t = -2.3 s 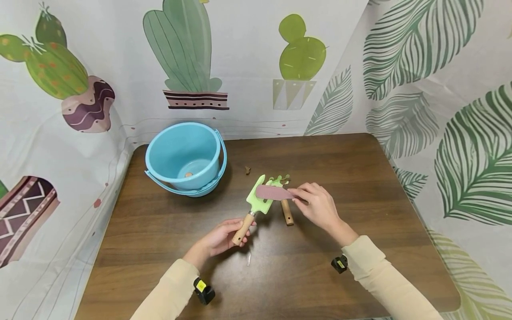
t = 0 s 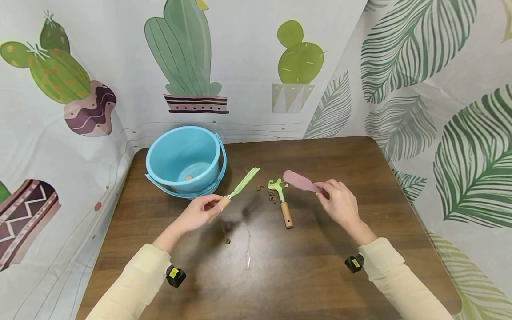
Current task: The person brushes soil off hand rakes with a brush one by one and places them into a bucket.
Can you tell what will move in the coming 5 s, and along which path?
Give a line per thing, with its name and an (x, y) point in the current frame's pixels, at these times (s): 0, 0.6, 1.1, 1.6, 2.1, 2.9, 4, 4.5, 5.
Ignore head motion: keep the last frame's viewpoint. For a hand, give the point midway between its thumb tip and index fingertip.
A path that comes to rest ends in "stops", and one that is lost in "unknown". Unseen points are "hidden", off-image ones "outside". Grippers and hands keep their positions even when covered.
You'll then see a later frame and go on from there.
green three-pronged hand fork with wooden handle: (232, 194) (224, 182) (212, 166) (197, 157) (186, 151) (178, 154) (179, 164) (185, 170) (187, 176)
pink brush: (306, 184) (309, 184) (310, 185) (309, 185) (309, 185) (310, 188) (313, 191) stops
left hand: (225, 205) (216, 191) (203, 176) (187, 165) (174, 158) (170, 157) (174, 167) (179, 171) (180, 173)
right hand: (318, 190) (322, 191) (323, 192) (323, 193) (323, 194) (324, 196) (326, 200) stops

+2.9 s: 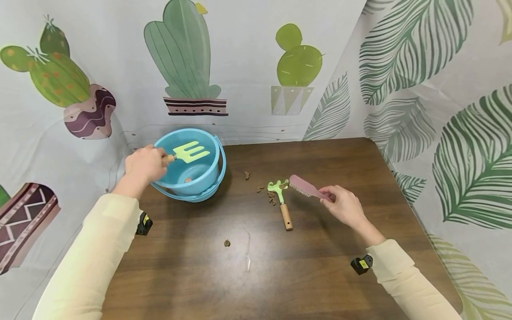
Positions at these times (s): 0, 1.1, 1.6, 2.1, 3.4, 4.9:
green three-pronged hand fork with wooden handle: (178, 156) (178, 166) (184, 172) (186, 178) hidden (187, 178)
left hand: (169, 159) (173, 170) (179, 173) (180, 175) (216, 164) (272, 203)

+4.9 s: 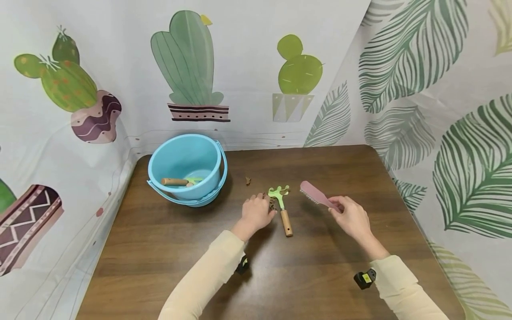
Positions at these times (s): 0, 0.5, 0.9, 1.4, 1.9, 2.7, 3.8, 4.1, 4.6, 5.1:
green claw hand rake with wooden handle: (282, 209) (282, 209) (282, 209) (282, 208) (282, 208) (275, 206) (271, 204) (270, 202) (266, 200) (263, 200)
left hand: (273, 208) (281, 213) (286, 217) (289, 219) (286, 222) (275, 217) (268, 214) (267, 211) (264, 209) (258, 208)

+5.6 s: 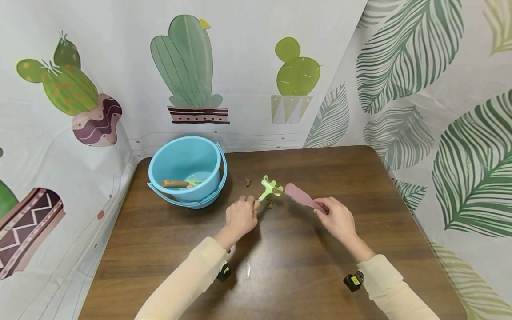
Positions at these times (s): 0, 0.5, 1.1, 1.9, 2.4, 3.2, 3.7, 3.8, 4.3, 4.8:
pink brush: (304, 198) (295, 198) (287, 197) (285, 196) (283, 197) (286, 197) (288, 196) (288, 196) (284, 200) (284, 199)
right hand: (317, 207) (308, 206) (300, 205) (298, 203) (296, 207) (300, 207) (302, 203) (302, 204) (298, 209) (298, 207)

